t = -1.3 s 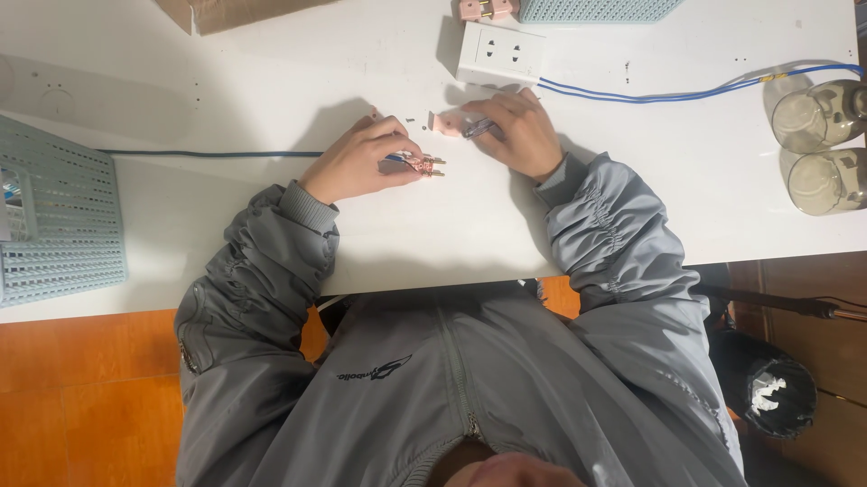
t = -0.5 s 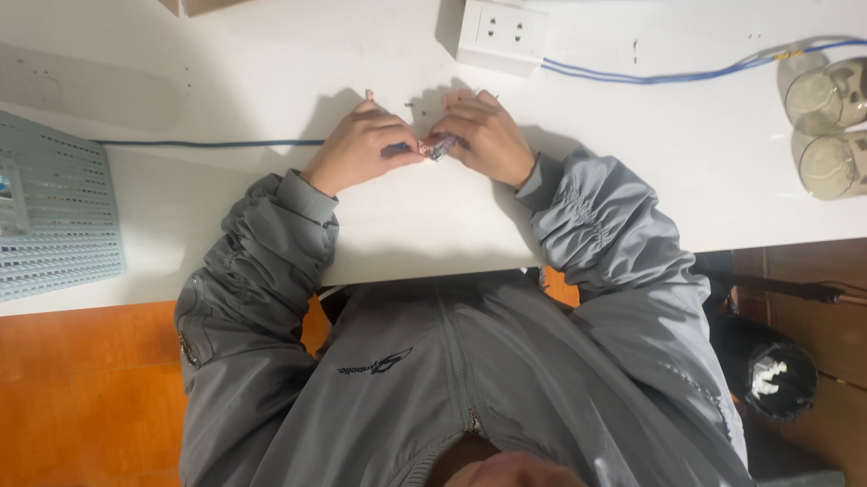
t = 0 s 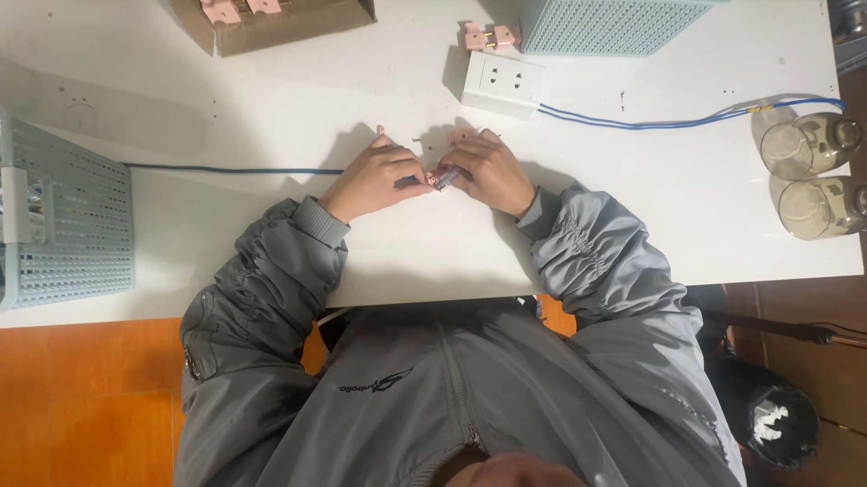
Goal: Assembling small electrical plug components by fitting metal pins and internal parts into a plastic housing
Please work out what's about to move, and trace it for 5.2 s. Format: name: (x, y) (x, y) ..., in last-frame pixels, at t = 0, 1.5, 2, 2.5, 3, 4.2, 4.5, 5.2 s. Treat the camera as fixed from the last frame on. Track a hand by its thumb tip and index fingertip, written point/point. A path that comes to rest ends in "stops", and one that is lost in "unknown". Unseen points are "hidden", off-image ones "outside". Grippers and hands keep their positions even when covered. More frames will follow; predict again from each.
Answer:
clear-handled tester screwdriver: (447, 177) hidden hidden (496, 116) stops

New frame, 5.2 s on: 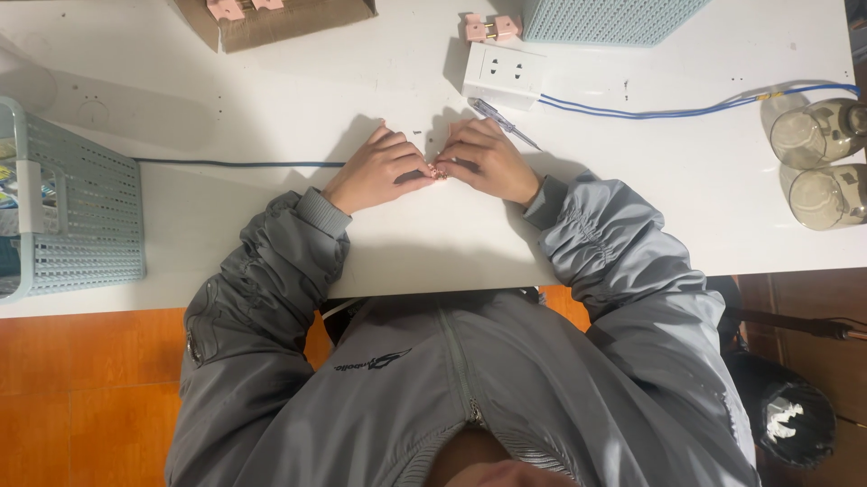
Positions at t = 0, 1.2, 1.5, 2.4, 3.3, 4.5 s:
clear-handled tester screwdriver: (501, 122) (501, 122) (501, 122) hidden (452, 132) (445, 137)

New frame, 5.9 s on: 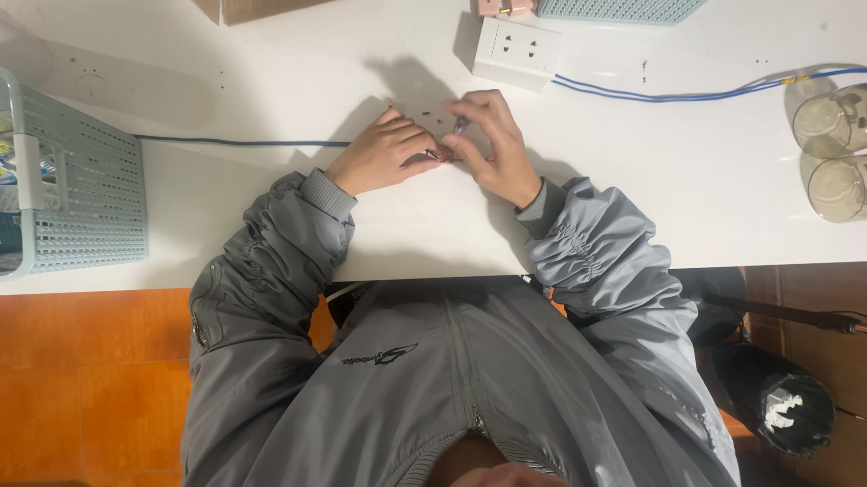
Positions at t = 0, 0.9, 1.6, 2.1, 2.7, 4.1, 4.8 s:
clear-handled tester screwdriver: (459, 127) (457, 120) (489, 95) (471, 114) (462, 128) (460, 136) (457, 136)
right hand: (453, 132)/(450, 104) (457, 130)/(452, 94) (484, 104)/(493, 70) (466, 119)/(469, 87) (461, 132)/(451, 106) (454, 141)/(446, 116) (450, 142)/(444, 111)

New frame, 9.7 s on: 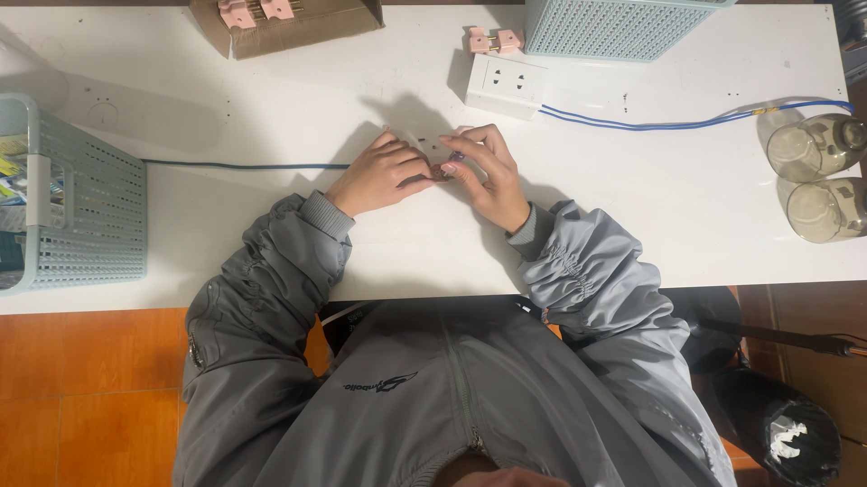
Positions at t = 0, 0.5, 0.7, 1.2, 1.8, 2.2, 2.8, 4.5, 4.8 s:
clear-handled tester screwdriver: (455, 158) (454, 161) (453, 160) (452, 162) (456, 155) (454, 160) (473, 152) hidden (506, 140)
right hand: (449, 162)/(443, 137) (445, 165)/(440, 139) (445, 163)/(439, 138) (446, 166)/(440, 141) (457, 159)/(448, 131) (450, 162)/(443, 139) (464, 148)/(467, 114) unknown

